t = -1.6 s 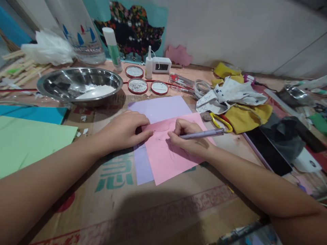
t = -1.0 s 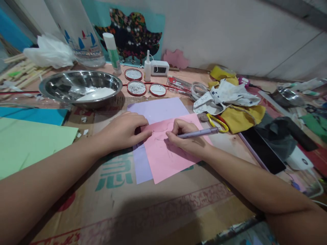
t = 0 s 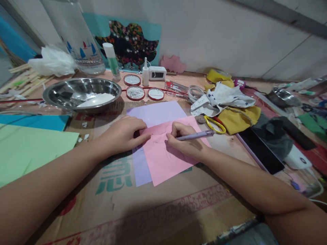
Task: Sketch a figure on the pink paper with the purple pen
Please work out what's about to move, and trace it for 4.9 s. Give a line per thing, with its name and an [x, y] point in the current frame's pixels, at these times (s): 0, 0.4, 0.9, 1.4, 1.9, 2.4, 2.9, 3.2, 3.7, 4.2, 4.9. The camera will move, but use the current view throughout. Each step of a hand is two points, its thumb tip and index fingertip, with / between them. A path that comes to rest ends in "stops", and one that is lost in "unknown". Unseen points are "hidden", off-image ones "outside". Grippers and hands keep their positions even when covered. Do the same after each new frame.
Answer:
purple pen: [191, 137] [190, 137] [191, 136] [194, 134] [199, 130] [193, 131] [208, 119] [210, 121] [180, 151] stops
left hand: [150, 135]/[138, 138] [150, 135]/[139, 138] [151, 135]/[138, 138] [151, 135]/[139, 138] [149, 134]/[138, 137] [149, 135]/[137, 136] [148, 134]/[136, 136] [148, 133]/[146, 125] [160, 150]/[160, 131] stops
right hand: [166, 136]/[177, 137] [164, 137]/[176, 138] [168, 134]/[177, 137] [171, 133]/[180, 136] [172, 126]/[183, 131] [167, 132]/[178, 135] [199, 114]/[199, 114] [198, 118]/[200, 117] [163, 139]/[158, 139] [167, 137]/[163, 140] [166, 138]/[161, 141]

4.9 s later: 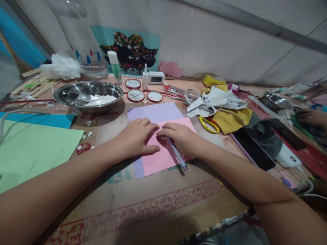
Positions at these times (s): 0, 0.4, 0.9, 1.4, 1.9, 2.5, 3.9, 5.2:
pink paper sheet: [165, 150] [165, 149] [165, 149] [166, 149] [168, 146] [166, 149] [171, 145] [167, 150]
purple pen: [175, 150] [176, 150] [176, 150] [179, 153] [185, 141] [175, 150] [189, 127] [188, 135]
small gray eraser: hidden hidden hidden hidden [169, 127] hidden [179, 117] [178, 117]
right hand: [164, 137]/[159, 139] [164, 136]/[159, 139] [165, 136]/[161, 140] [167, 138]/[163, 142] [169, 128]/[166, 126] [166, 136]/[162, 138] [177, 117]/[174, 115] [164, 129]/[170, 130]

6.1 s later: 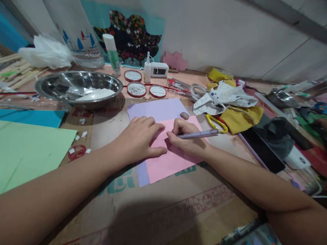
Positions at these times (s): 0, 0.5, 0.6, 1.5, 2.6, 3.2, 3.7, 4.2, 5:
purple pen: [194, 135] [193, 135] [194, 135] [194, 134] [198, 131] [219, 124] [200, 129] [199, 129] [203, 127]
right hand: [165, 133]/[177, 135] [165, 134]/[177, 135] [166, 133]/[177, 135] [168, 131]/[179, 135] [176, 129]/[184, 132] [181, 124]/[191, 123] [175, 128]/[185, 131] [174, 129]/[184, 133] [180, 127]/[189, 130]

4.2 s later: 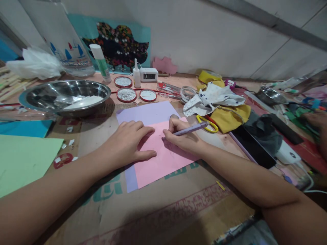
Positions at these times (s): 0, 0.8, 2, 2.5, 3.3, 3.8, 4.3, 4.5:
purple pen: [186, 130] [190, 128] [176, 148] [176, 150] [180, 151] [176, 151] [181, 149] [179, 149]
right hand: [163, 132]/[173, 134] [169, 129]/[177, 132] [166, 140]/[161, 140] [169, 138]/[162, 141] [172, 137]/[166, 141] [171, 136]/[162, 139] [174, 135]/[167, 140] [173, 136]/[165, 140]

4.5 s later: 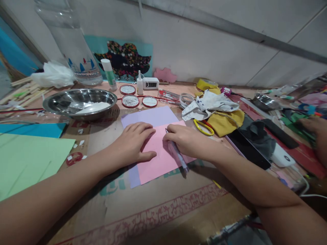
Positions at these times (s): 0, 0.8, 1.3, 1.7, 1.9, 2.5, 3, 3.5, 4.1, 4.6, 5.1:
pink paper sheet: [162, 152] [163, 152] [163, 152] [167, 149] [166, 150] [163, 150] [161, 157] [161, 158] [161, 158] [160, 141] [161, 152]
purple pen: [177, 151] [175, 152] [179, 150] [197, 116] [179, 127] [198, 117] [196, 122] [193, 127] [191, 129] [206, 116] [184, 130]
left hand: [155, 153]/[155, 132] [155, 153]/[155, 132] [154, 153]/[156, 132] [154, 153]/[157, 132] [155, 151]/[155, 130] [148, 137]/[153, 126] [148, 138]/[152, 133] [150, 140]/[153, 141] [154, 150]/[155, 133] [146, 127]/[145, 131] [151, 129]/[148, 132]
right hand: [172, 138]/[165, 143] [171, 139]/[164, 142] [173, 136]/[167, 139] [182, 107]/[179, 111] [176, 111]/[163, 121] [186, 107]/[179, 114] [181, 112]/[176, 119] [172, 122]/[177, 121] [169, 121]/[172, 129] [196, 100]/[187, 102] [167, 132]/[174, 131]

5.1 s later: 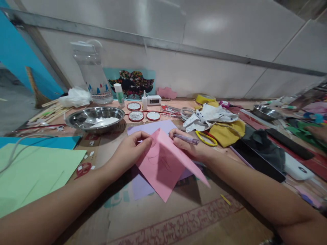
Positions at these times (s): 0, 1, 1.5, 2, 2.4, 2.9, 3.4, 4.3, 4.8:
pink paper sheet: [165, 162] [170, 180] [172, 186] [152, 163] [158, 169] [165, 144] [163, 150] [155, 153] [162, 142]
purple pen: [185, 139] [181, 155] [181, 162] [183, 151] [183, 156] [188, 138] [185, 144] [195, 137] [193, 126]
left hand: [155, 139]/[152, 143] [162, 148]/[161, 148] [164, 155]/[160, 161] [147, 138]/[144, 142] [152, 140]/[148, 146] [153, 139]/[150, 145] [152, 140]/[144, 147] [151, 142]/[141, 144] [134, 131]/[128, 133]
right hand: [169, 141]/[176, 141] [159, 162]/[168, 151] [159, 158]/[171, 152] [168, 152]/[175, 145] [167, 155]/[175, 149] [173, 132]/[182, 134] [166, 141]/[177, 140] [178, 133]/[177, 138] [178, 132]/[185, 128]

